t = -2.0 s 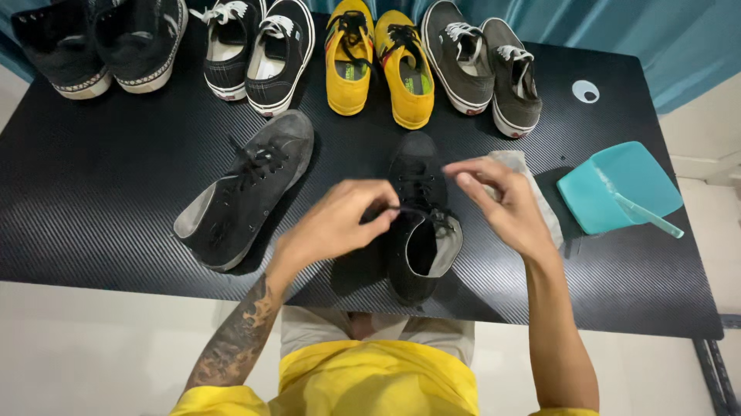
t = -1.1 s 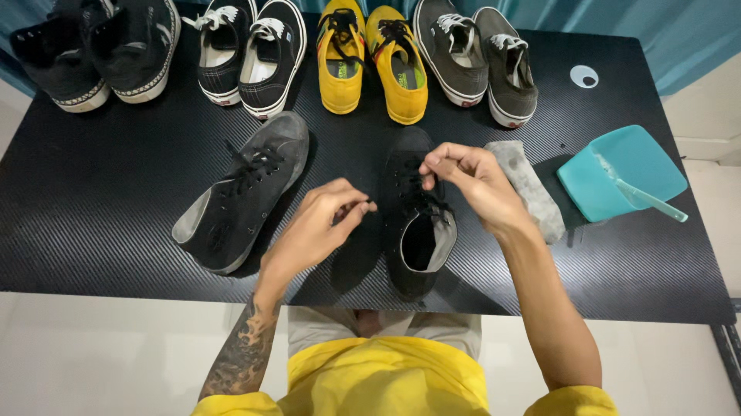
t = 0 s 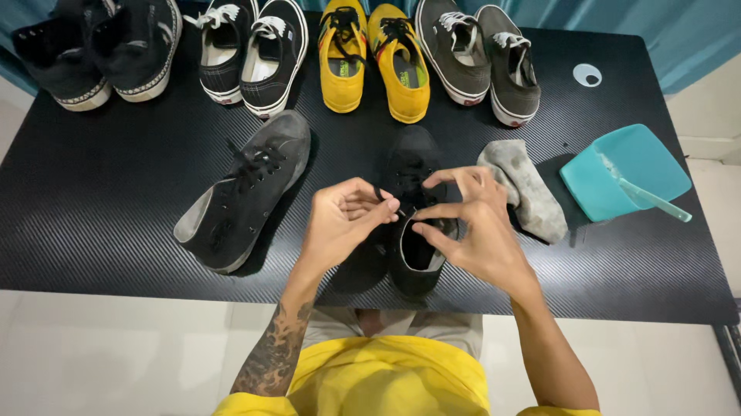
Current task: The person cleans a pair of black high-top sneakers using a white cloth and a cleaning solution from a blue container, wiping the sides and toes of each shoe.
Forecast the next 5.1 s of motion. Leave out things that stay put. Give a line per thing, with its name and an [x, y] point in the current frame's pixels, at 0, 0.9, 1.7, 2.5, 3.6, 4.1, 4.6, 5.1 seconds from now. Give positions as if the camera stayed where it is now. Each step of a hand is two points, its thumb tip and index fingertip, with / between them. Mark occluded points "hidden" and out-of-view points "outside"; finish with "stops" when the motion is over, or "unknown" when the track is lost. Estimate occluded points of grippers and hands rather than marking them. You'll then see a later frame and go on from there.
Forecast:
black high-top sneaker: [416, 210] [416, 211] [415, 212] [412, 189] [413, 185] [419, 181] stops
white cloth: [524, 190] [524, 190] [524, 190] [524, 190] [435, 183] [387, 197] [376, 206] [384, 196]
left hand: [396, 206]/[392, 197] [404, 238]/[396, 188] [408, 295]/[395, 221] [387, 210]/[358, 160] [367, 151]/[360, 183] stops
right hand: [421, 227]/[411, 223] [478, 221]/[478, 225] [473, 237]/[445, 201] [440, 194]/[445, 159] [449, 202]/[446, 178] [418, 219]/[409, 196] [395, 227]/[388, 211] [399, 211]/[401, 203]

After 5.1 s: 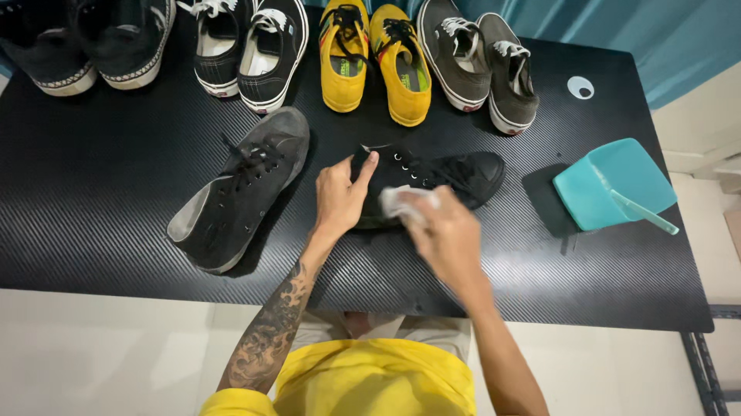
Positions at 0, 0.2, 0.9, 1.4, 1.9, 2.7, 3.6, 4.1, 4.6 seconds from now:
white cloth: [405, 203] [472, 189] [454, 199] [426, 205] [399, 209] [440, 213] [504, 195] [516, 189] [497, 191]
left hand: [375, 150]/[361, 184] [374, 150]/[362, 182] [381, 148]/[365, 179] [382, 153]/[366, 183] [383, 177]/[360, 199] [393, 174]/[377, 206] [379, 179]/[362, 160] [371, 182]/[356, 161] [374, 182]/[363, 174]
right hand: [401, 215]/[404, 206] [469, 202]/[468, 184] [459, 213]/[465, 200] [424, 215]/[421, 198] [397, 218]/[388, 201] [433, 223]/[433, 205] [510, 202]/[520, 185] [515, 196]/[519, 180] [498, 200]/[502, 185]

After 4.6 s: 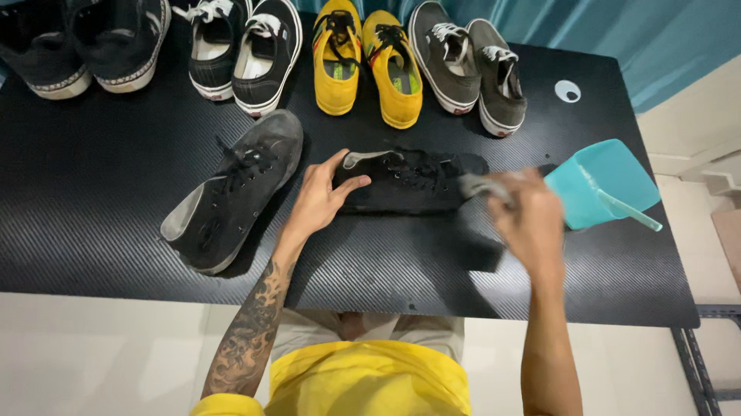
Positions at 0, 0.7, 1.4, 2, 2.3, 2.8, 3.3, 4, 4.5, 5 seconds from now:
black high-top sneaker: [410, 183] [410, 180] [412, 178] [413, 182] [413, 181] [418, 182] [417, 191] [442, 195] [452, 193] [448, 188]
white cloth: [484, 188] [494, 175] [473, 177] [467, 186] [511, 162] [498, 210] [489, 242] [456, 276] [510, 266] [495, 201]
left hand: [365, 182]/[354, 174] [367, 184]/[354, 159] [366, 183]/[352, 163] [368, 184]/[356, 159] [368, 181]/[362, 166] [386, 142]/[357, 103] [423, 162]/[402, 168] [460, 164]/[441, 163] [432, 173]/[428, 132] [442, 196]/[433, 184]
right hand: [485, 198]/[490, 183] [489, 187]/[493, 172] [472, 186]/[486, 176] [462, 189]/[461, 173] [504, 166]/[505, 152] [487, 206]/[484, 190] [474, 244]/[467, 230] [444, 279]/[435, 266] [504, 261]/[499, 243] [485, 196]/[489, 176]

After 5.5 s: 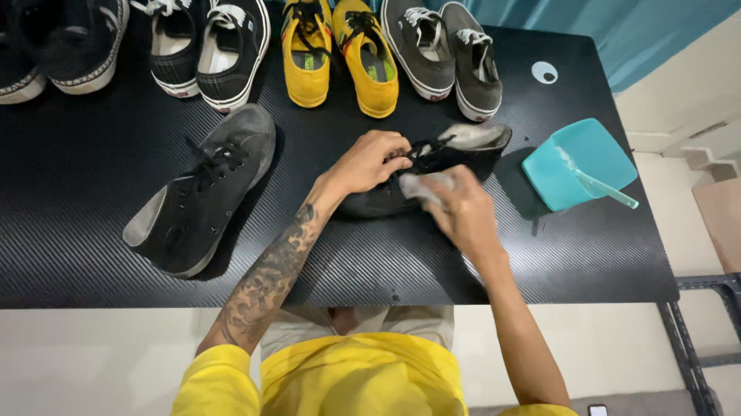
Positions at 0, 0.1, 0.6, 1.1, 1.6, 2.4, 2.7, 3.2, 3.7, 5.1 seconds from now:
black high-top sneaker: [426, 171] [420, 171] [418, 171] [427, 166] [422, 154] [424, 160] [424, 161] [414, 184] [423, 188] [409, 183]
white cloth: [426, 187] [460, 178] [459, 178] [471, 187] [429, 177] [447, 186] [433, 185] [474, 193] [472, 200] [488, 179]
left hand: [408, 160]/[409, 159] [405, 159]/[404, 157] [403, 160]/[404, 160] [411, 203]/[382, 190] [390, 157]/[383, 169] [394, 171]/[384, 180] [393, 174]/[380, 181] [389, 195]/[370, 192] [438, 169]/[429, 166] [423, 150]/[419, 163]
right hand: [423, 202]/[424, 186] [460, 191]/[458, 171] [458, 191]/[454, 172] [464, 190]/[460, 170] [430, 195]/[422, 171] [451, 188]/[448, 173] [434, 194]/[424, 177] [474, 195]/[466, 179] [466, 204]/[459, 182] [488, 193]/[487, 167]

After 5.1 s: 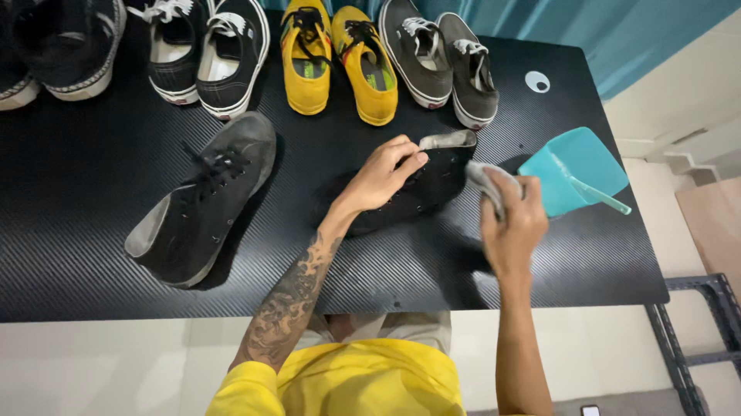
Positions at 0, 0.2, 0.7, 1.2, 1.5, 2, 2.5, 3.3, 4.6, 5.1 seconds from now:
black high-top sneaker: [410, 188] [410, 193] [405, 188] [406, 193] [409, 184] [434, 181] [379, 195] [357, 192] [359, 189] [359, 186]
white cloth: [489, 185] [459, 181] [476, 186] [436, 196] [512, 203] [516, 222] [483, 254] [444, 210] [437, 211] [504, 210]
left hand: [425, 156]/[420, 168] [426, 157]/[417, 172] [424, 153]/[413, 169] [427, 155]/[417, 170] [430, 157]/[419, 161] [476, 156]/[493, 142] [426, 220]/[420, 215] [403, 190]/[406, 191] [398, 192]/[399, 199] [442, 182]/[432, 180]
right hand: [488, 198]/[488, 172] [460, 197]/[455, 172] [483, 199]/[475, 174] [434, 215]/[427, 196] [507, 206]/[503, 188] [506, 213]/[507, 197] [478, 252]/[475, 236] [436, 213]/[433, 195] [424, 204]/[424, 190] [499, 195]/[507, 183]

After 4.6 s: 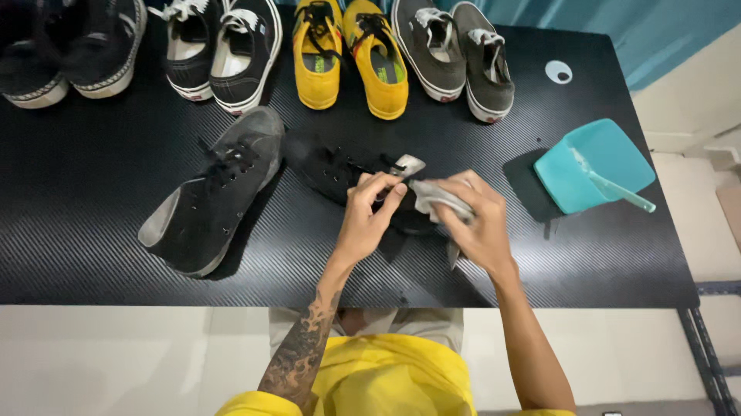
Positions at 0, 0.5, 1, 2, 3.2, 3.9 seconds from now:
black high-top sneaker: [364, 183] [364, 180] [452, 185] [398, 189] [404, 180] [413, 178]
white cloth: [442, 206] [515, 205] [543, 208] [435, 195] [448, 186] [470, 177]
left hand: [404, 186]/[405, 193] [449, 176]/[438, 174] [442, 157]/[443, 143] [373, 155]/[373, 169] stops
right hand: [429, 199]/[429, 184] [510, 189]/[518, 177] [562, 185]/[567, 176] [437, 205]/[429, 186] [443, 189]/[443, 172] [472, 184]/[473, 170]

